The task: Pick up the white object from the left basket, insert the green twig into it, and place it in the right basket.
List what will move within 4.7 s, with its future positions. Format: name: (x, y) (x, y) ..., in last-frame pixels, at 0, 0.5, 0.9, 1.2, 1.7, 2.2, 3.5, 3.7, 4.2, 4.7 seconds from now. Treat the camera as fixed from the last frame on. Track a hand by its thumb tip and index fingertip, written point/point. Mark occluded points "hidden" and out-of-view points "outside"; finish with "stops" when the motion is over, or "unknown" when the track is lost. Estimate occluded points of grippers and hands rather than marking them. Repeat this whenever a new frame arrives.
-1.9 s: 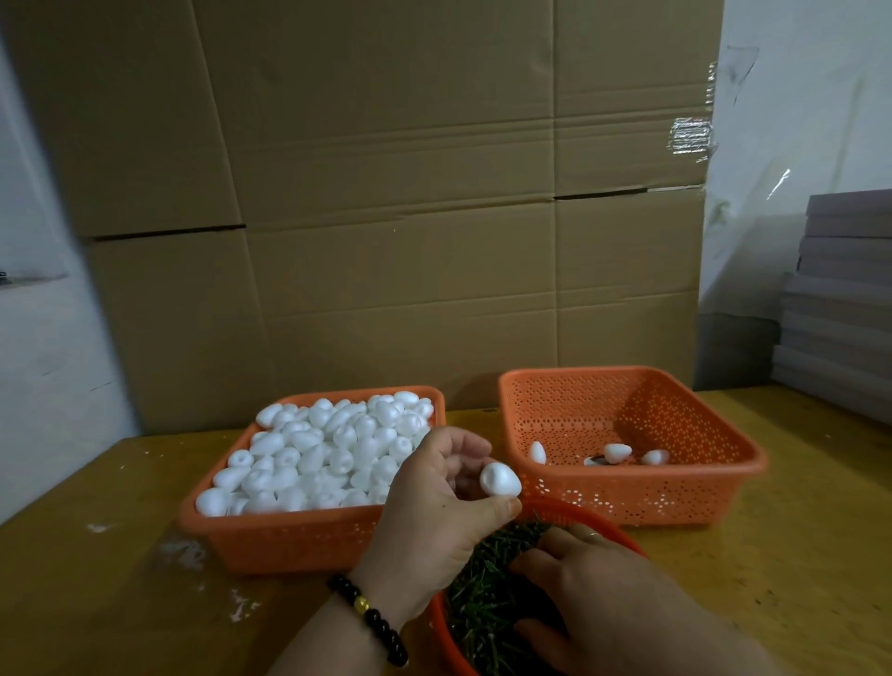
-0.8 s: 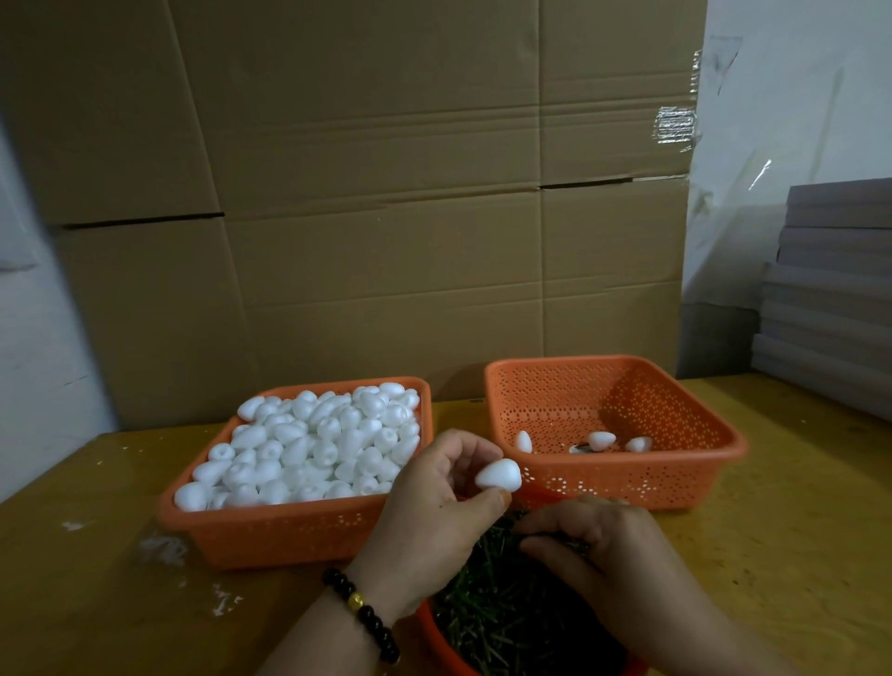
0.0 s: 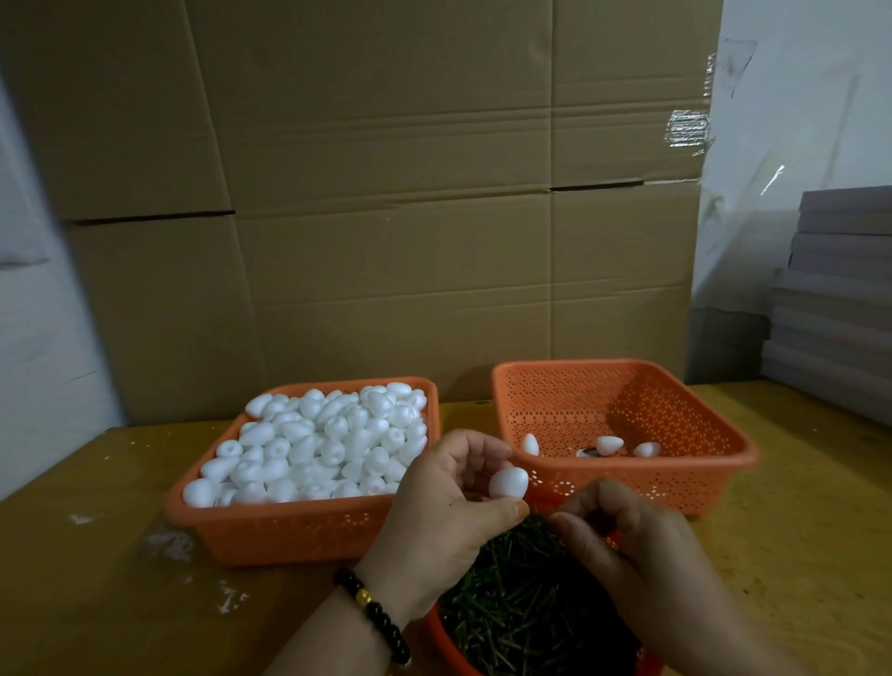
white foam bud: (509, 484) (520, 472) (531, 478) (535, 485) (540, 487) (542, 488) (648, 431) (666, 437) hidden hidden
green twig: (545, 514) (559, 494) (564, 484) (564, 491) (568, 494) (569, 494) hidden hidden hidden hidden
left hand: (529, 508)/(524, 450) (521, 481)/(532, 453) (536, 480)/(547, 471) (542, 485)/(552, 478) (547, 489)/(553, 476) (550, 491)/(556, 477) (495, 457)/(489, 440) (411, 444)/(391, 448) (379, 463)/(362, 491) (380, 466)/(385, 463)
right hand: (551, 530)/(563, 538) (567, 515)/(565, 490) (581, 503)/(573, 486) (578, 501)/(574, 490) (575, 504)/(567, 492) (576, 504)/(567, 497) (649, 450)/(647, 421) (673, 459)/(667, 428) (631, 465)/(617, 428) (540, 602)/(505, 533)

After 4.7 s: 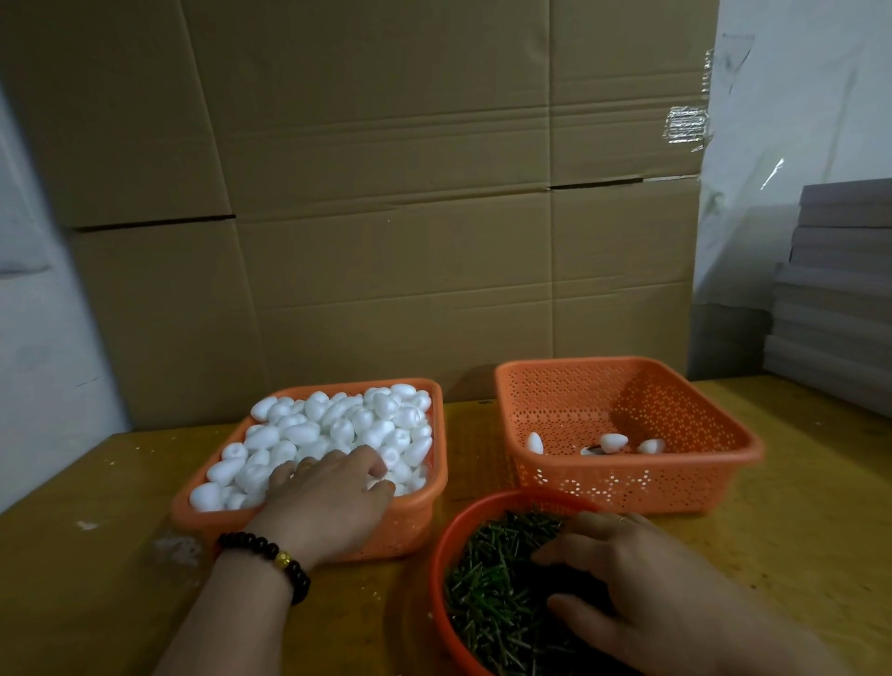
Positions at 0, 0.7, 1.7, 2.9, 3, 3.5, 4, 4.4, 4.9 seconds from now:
white foam bud: hidden (430, 453) (474, 456) (513, 471) (516, 475) (525, 480) (536, 487) (541, 491) (546, 494)
green twig: hidden hidden hidden hidden (535, 526) (561, 490) (565, 496) stops
left hand: (386, 467)/(390, 464) (439, 466)/(446, 434) (479, 474)/(475, 406) (502, 471)/(522, 457) (508, 475)/(525, 449) (520, 478)/(540, 468) (538, 483)/(555, 480) (537, 487)/(558, 480) (546, 491)/(562, 483)
right hand: (549, 601)/(512, 532) (550, 604)/(518, 570) (546, 573)/(545, 569) (559, 530)/(559, 520) (561, 528)/(557, 519) (579, 502)/(572, 488) (581, 503)/(571, 499) stops

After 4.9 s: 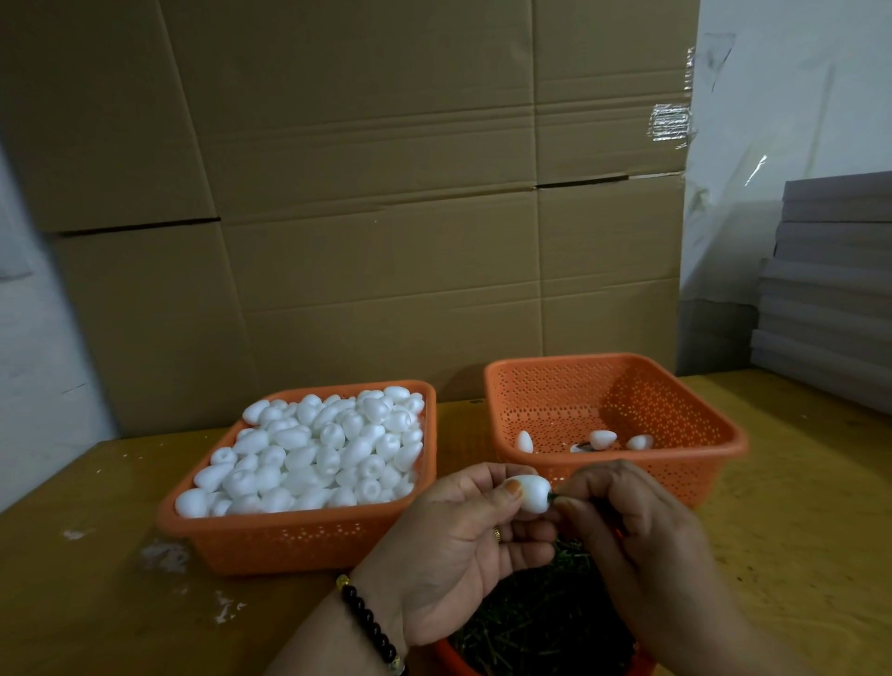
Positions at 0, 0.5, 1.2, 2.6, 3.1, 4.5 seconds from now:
white foam bud: (531, 493) (526, 489) (557, 496) hidden hidden hidden
green twig: (555, 496) (557, 491) (586, 490) hidden hidden hidden
left hand: (531, 490)/(547, 481) (533, 488)/(542, 473) (554, 499)/(576, 481) (433, 487)/(383, 504) (391, 440)/(380, 440) (440, 422)/(460, 429)
right hand: (560, 500)/(560, 500) (551, 506)/(559, 471) (539, 521)/(562, 484) (552, 525)/(537, 490) (533, 628)/(489, 551) (527, 578)/(516, 570)

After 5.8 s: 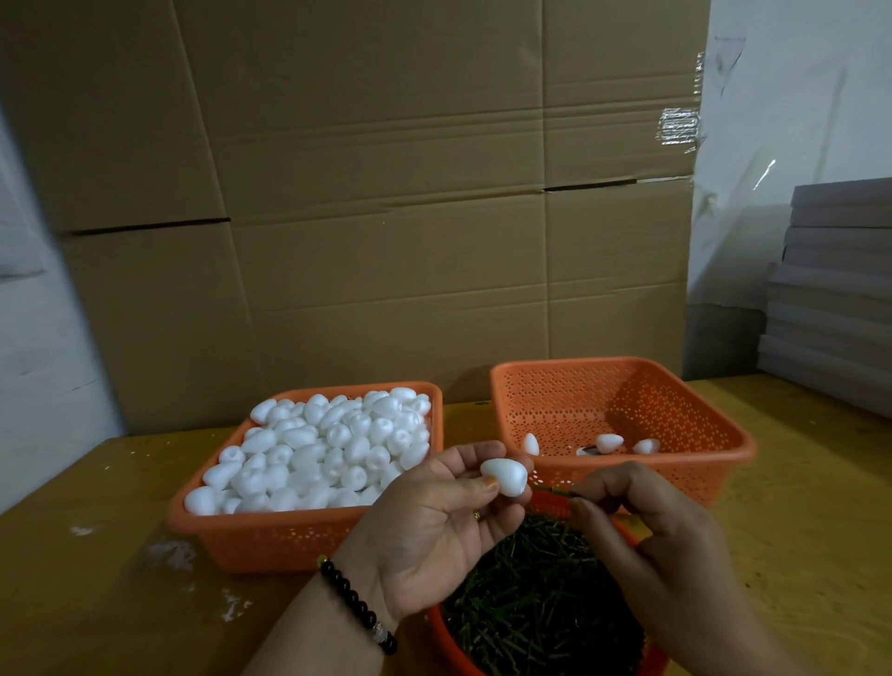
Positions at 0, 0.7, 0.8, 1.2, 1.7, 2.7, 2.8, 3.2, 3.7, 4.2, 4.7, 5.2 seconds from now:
white foam bud: (505, 477) (523, 488) (526, 488) (526, 489) (530, 489) (532, 491) (532, 491) (531, 492) (532, 491) (528, 478) (526, 471) (568, 488)
green twig: (555, 491) (561, 499) (562, 500) (559, 501) (560, 500) (561, 499) (561, 500) (560, 499) (560, 500) (548, 471) (539, 446) (541, 464)
left hand: (504, 493)/(517, 452) (524, 502)/(536, 466) (528, 506)/(537, 468) (530, 503)/(537, 469) (533, 503)/(538, 469) (536, 504)/(539, 471) (536, 505)/(539, 472) (536, 505)/(539, 472) (536, 505)/(541, 474) (527, 481)/(538, 465) (518, 461)/(542, 446) (565, 499)/(574, 478)
right hand: (572, 509)/(575, 504) (574, 510)/(571, 508) (574, 509)/(571, 509) (568, 514)/(572, 513) (573, 509)/(573, 509) (567, 508)/(568, 503) (567, 509)/(568, 504) (568, 508)/(567, 508) (566, 509)/(564, 505) (558, 529)/(563, 445) (556, 522)/(549, 478) (562, 511)/(568, 465)

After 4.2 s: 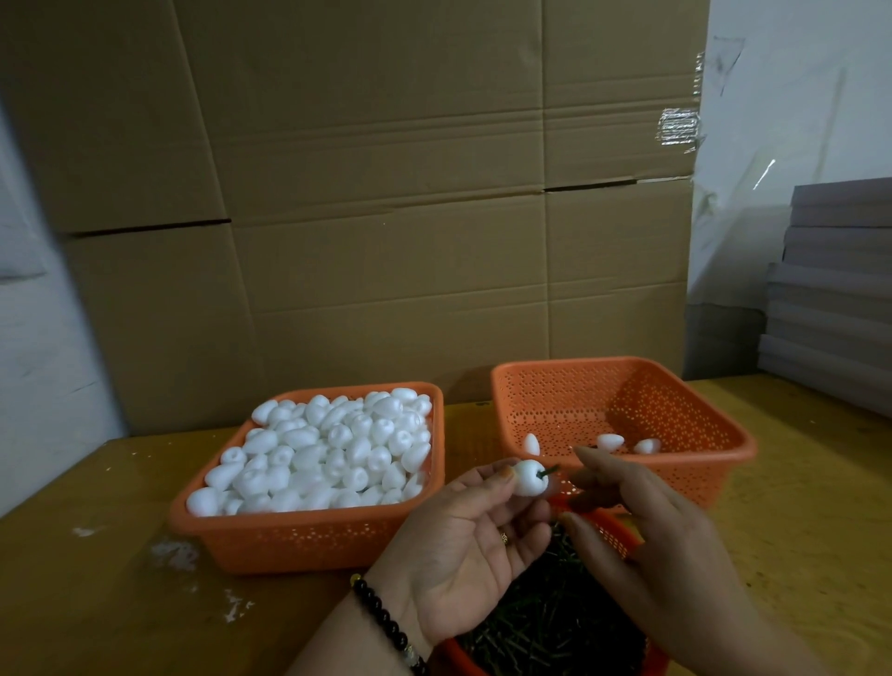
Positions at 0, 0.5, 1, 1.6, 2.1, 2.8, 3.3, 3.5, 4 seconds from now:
white foam bud: (530, 478) (527, 471) (570, 488) (638, 439) hidden hidden hidden hidden hidden
green twig: (549, 471) (540, 446) (542, 464) (610, 428) hidden hidden hidden hidden hidden
left hand: (529, 482)/(540, 465) (519, 462)/(543, 447) (566, 499)/(575, 478) (462, 449)/(467, 445) (365, 460)/(384, 454) (444, 501)/(427, 500) (428, 511)/(428, 489) (427, 515)/(428, 506) (412, 482)/(431, 474)
right hand: (560, 529)/(564, 445) (558, 522)/(551, 478) (564, 511)/(570, 465) (631, 457)/(624, 439) (625, 472)/(613, 439) (550, 625)/(499, 548) (540, 614)/(509, 553) (539, 609)/(513, 559) (532, 577)/(513, 552)

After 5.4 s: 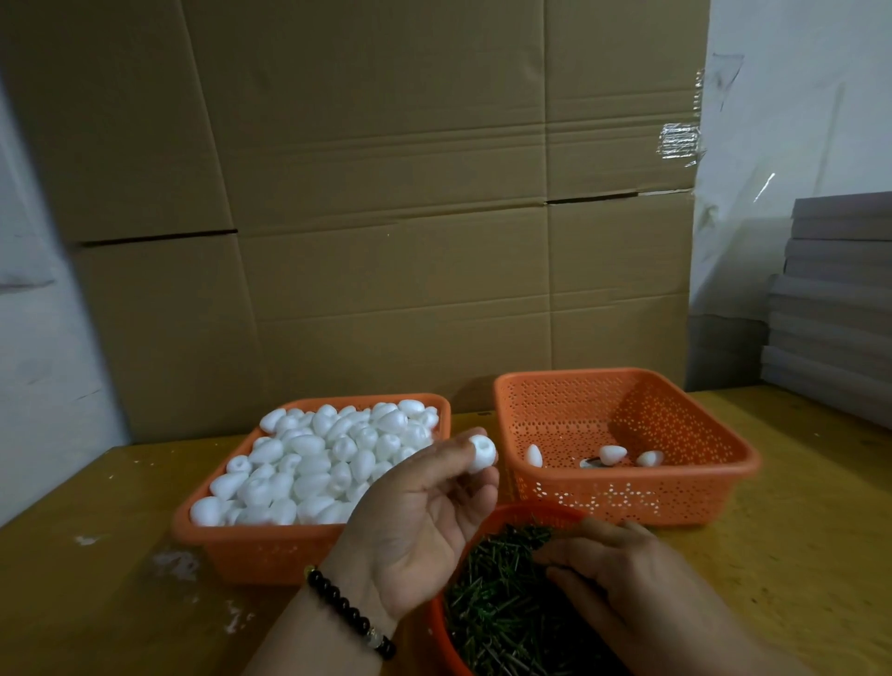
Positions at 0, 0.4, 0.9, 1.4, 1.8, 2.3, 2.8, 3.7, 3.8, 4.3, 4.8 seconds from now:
white foam bud: (479, 452) (488, 457) (484, 460) (494, 458) (516, 487) (531, 496) (537, 504) (541, 502) (541, 502) (537, 488) (545, 501)
green twig: hidden hidden hidden hidden (570, 507) (568, 498) (571, 507) (571, 505) (570, 506) (559, 478) (544, 464)
left hand: (487, 451)/(498, 438) (501, 477)/(491, 438) (508, 499)/(502, 441) (517, 481)/(518, 421) (519, 497)/(523, 465) (540, 509)/(549, 483) (553, 518)/(555, 488) (556, 516)/(556, 486) (555, 515)/(556, 485) (543, 488)/(560, 490) (546, 504)/(560, 480)
right hand: (546, 594)/(524, 575) (559, 547)/(528, 512) (566, 527)/(557, 507) (571, 526)/(555, 508) (586, 519)/(578, 502) (585, 520)/(573, 499) (584, 522)/(568, 503) (582, 517)/(569, 505) (580, 518)/(566, 506) (570, 539)/(575, 463) (569, 526)/(561, 498)

